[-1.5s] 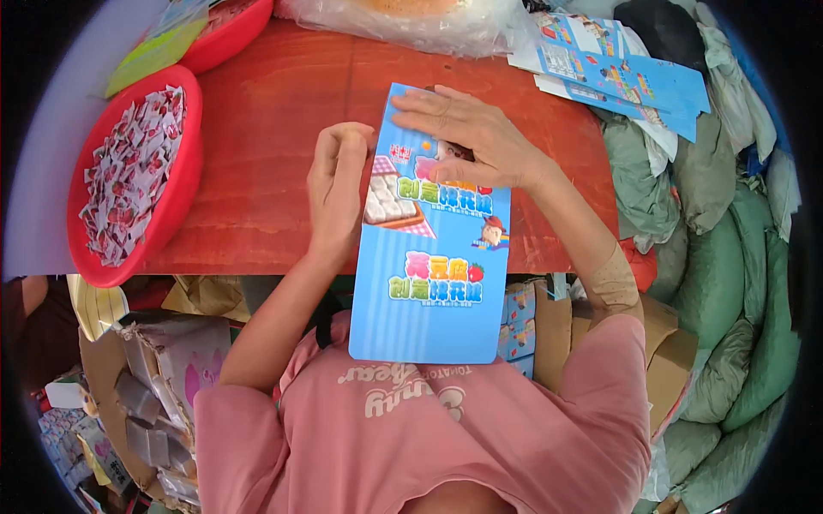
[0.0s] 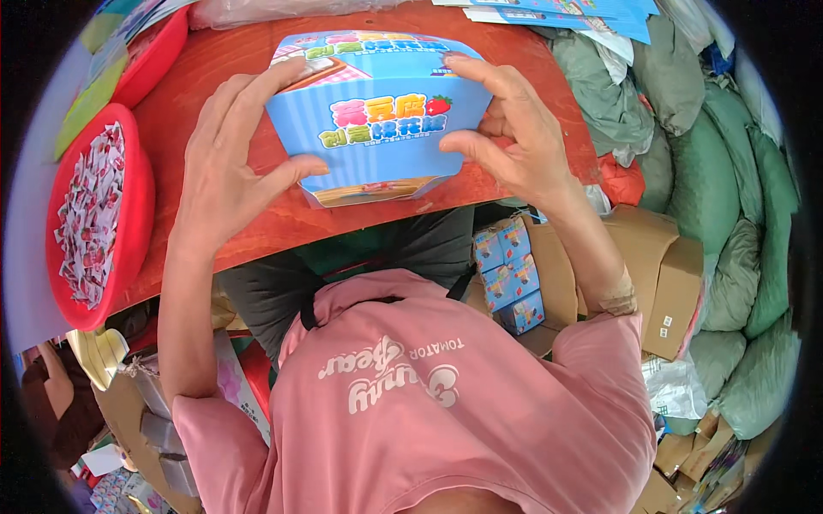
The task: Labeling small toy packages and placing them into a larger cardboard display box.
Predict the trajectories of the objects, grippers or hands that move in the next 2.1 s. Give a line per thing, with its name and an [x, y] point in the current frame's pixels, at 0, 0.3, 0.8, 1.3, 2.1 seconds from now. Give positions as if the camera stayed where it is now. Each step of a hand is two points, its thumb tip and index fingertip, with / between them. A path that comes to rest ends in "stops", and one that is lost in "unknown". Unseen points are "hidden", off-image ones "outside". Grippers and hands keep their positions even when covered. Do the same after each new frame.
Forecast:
blue printed cardboard display box: [378, 113] [378, 112] [376, 113] [365, 111] [358, 109]
left hand: [313, 163]/[302, 67] [316, 163]/[296, 73] [312, 169]/[291, 85] [309, 176]/[282, 86] [302, 171]/[260, 89]
right hand: [447, 148]/[454, 66] [451, 168]/[452, 71] [445, 165]/[445, 81] [434, 165]/[429, 86] [419, 162]/[455, 79]

